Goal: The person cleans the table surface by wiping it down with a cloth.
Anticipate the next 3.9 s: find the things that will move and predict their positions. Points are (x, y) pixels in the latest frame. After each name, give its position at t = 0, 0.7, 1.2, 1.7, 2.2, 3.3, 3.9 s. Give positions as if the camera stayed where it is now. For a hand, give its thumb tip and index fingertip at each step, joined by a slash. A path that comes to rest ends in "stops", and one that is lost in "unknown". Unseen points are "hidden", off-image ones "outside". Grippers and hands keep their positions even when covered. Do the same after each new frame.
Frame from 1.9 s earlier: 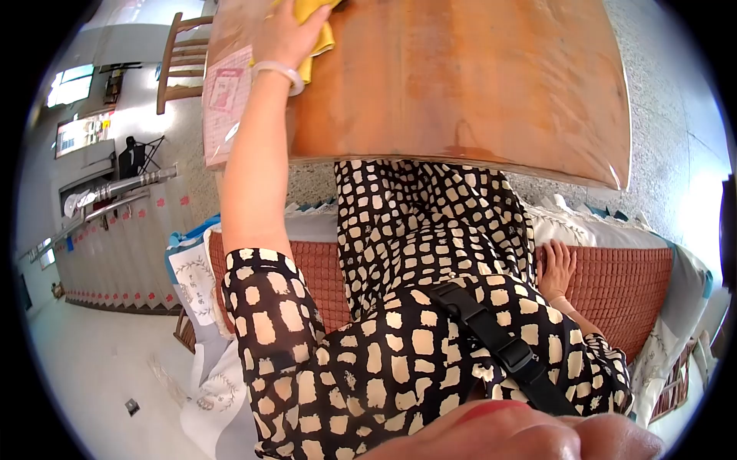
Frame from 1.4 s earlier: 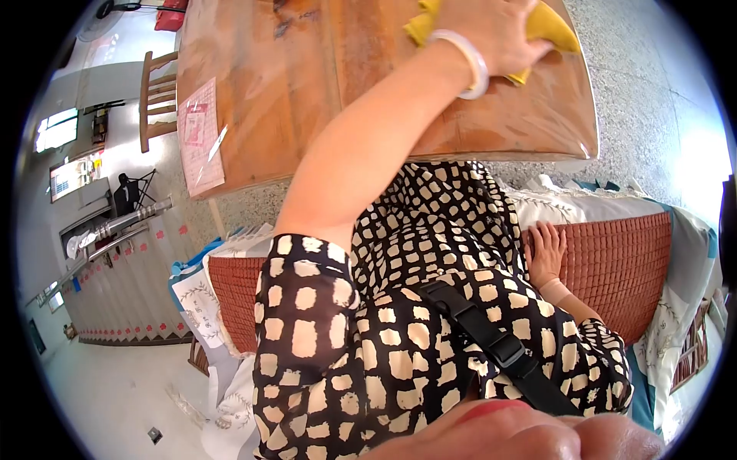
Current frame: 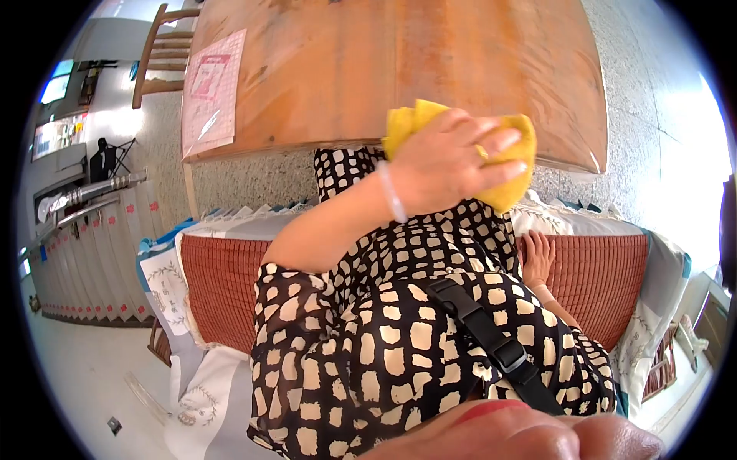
yellow cloth: (463, 147) (223, 156) (159, 149) (195, 75) (262, 24) (577, 131) (484, 144)
left hand: (485, 171)/(519, 165) (232, 158)/(209, 151) (164, 142)/(136, 135) (200, 56)/(184, 62) (280, 17)/(252, 10) (595, 175)/(615, 157) (499, 183)/(524, 186)

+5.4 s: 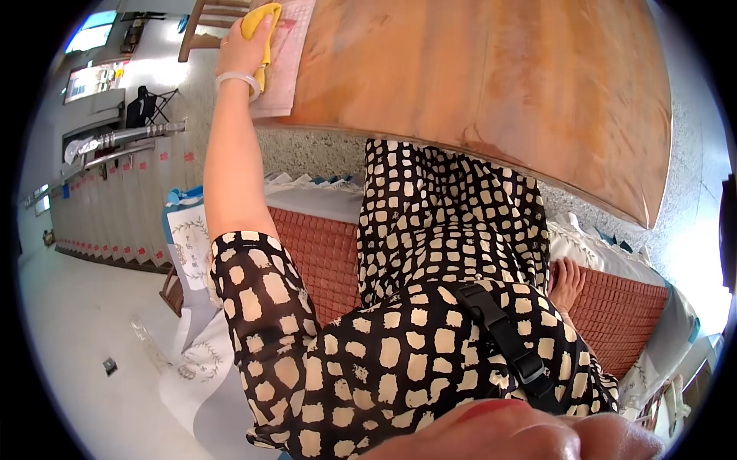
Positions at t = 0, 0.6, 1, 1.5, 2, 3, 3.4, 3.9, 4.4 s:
yellow cloth: (261, 37) (468, 6) (636, 102) (633, 179) (537, 168) (455, 126) (620, 176) (629, 118) outside
left hand: (269, 21)/(244, 19) (523, 12)/outside (667, 144)/(668, 108) (640, 238)/(661, 212) (547, 200)/(580, 206) (473, 156)/(499, 114) (634, 243)/(656, 212) (662, 153)/(660, 109) outside

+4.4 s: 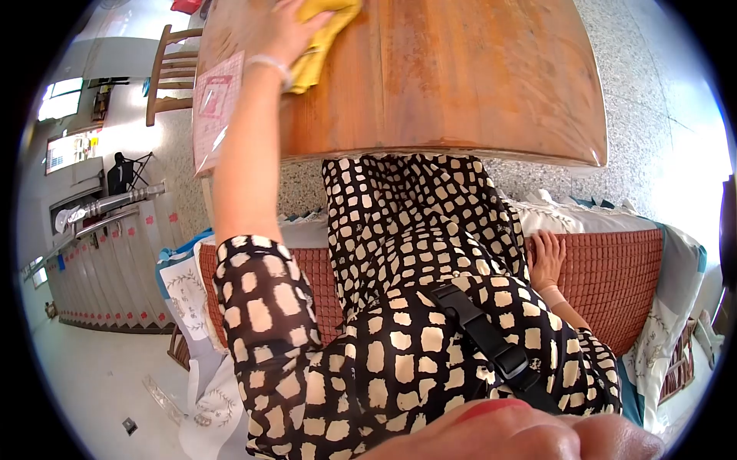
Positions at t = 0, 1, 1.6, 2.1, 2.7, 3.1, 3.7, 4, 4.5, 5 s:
yellow cloth: (320, 32) (300, 40) (565, 79) (565, 147) (350, 159) (252, 172) (187, 187) (190, 144) (381, 21) (537, 43)
left hand: (321, 18)/outside (321, 28)/(316, 5) (597, 117)/(611, 77) (578, 191)/(598, 187) (375, 175)/(390, 171) (264, 174)/(270, 174) (186, 177)/(169, 171) (193, 131)/(184, 126) (444, 16)/outside (549, 54)/(559, 28)

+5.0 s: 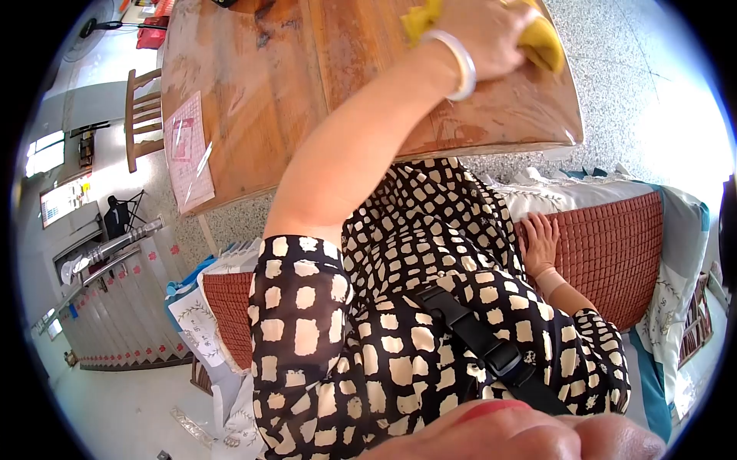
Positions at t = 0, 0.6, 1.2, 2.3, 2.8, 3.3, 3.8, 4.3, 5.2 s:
yellow cloth: (489, 25) (229, 83) (226, 88) (189, 122) (250, 61) outside (449, 67) (280, 148) (322, 151)
left hand: (505, 34)/(511, 3) (236, 76)/(220, 57) (231, 79)/(209, 67) (189, 117)/(168, 114) (260, 53)/(243, 40) outside (467, 100)/(500, 64) (296, 171)/(289, 129) (331, 181)/(347, 128)

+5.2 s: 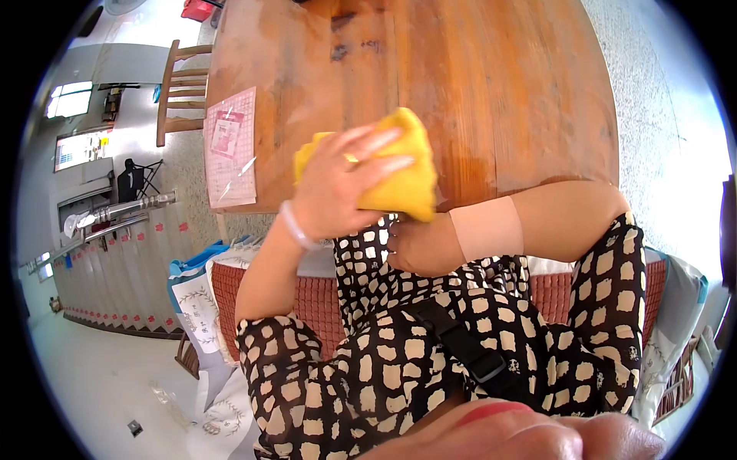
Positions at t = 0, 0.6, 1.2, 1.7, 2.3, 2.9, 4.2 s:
yellow cloth: (371, 167) (332, 178) stops
left hand: (378, 199)/(406, 153) (252, 30)/outside outside (257, 31)/outside (263, 23)/outside (258, 21)/outside (266, 24)/outside
right hand: (417, 260)/(410, 255) (415, 276)/(410, 272) (423, 291)/(406, 281) (414, 282)/(405, 275) (412, 287)/(406, 280) (409, 288)/(407, 282) (417, 289)/(408, 282)

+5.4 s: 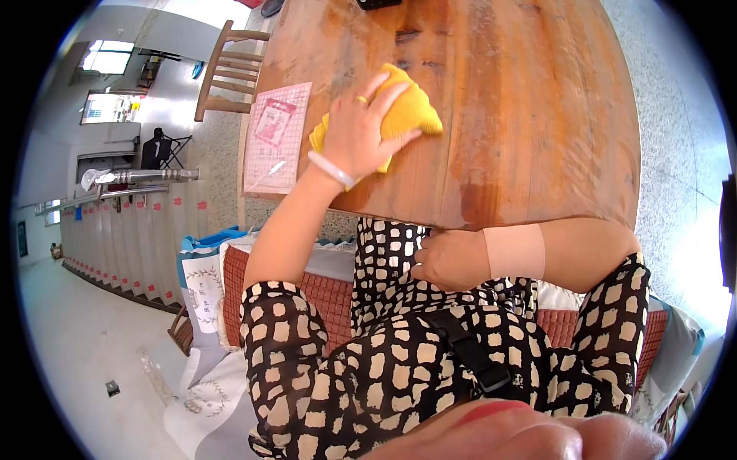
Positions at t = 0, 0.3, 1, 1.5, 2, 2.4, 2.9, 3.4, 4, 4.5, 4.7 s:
yellow cloth: (380, 117) (392, 76) (574, 94) (341, 169) (292, 141) (288, 100) (279, 84) (290, 83) (507, 67) (567, 119) (526, 122)
left hand: (413, 131)/(403, 86) (433, 67)/(404, 34) (607, 131)/(610, 92) (369, 192)/(362, 148) (309, 124)/(288, 101) (299, 77)/(274, 69) (290, 63)/(265, 62) (308, 64)/(282, 59) (551, 88)/(541, 51) (600, 168)/(614, 135) (553, 163)/(579, 134)

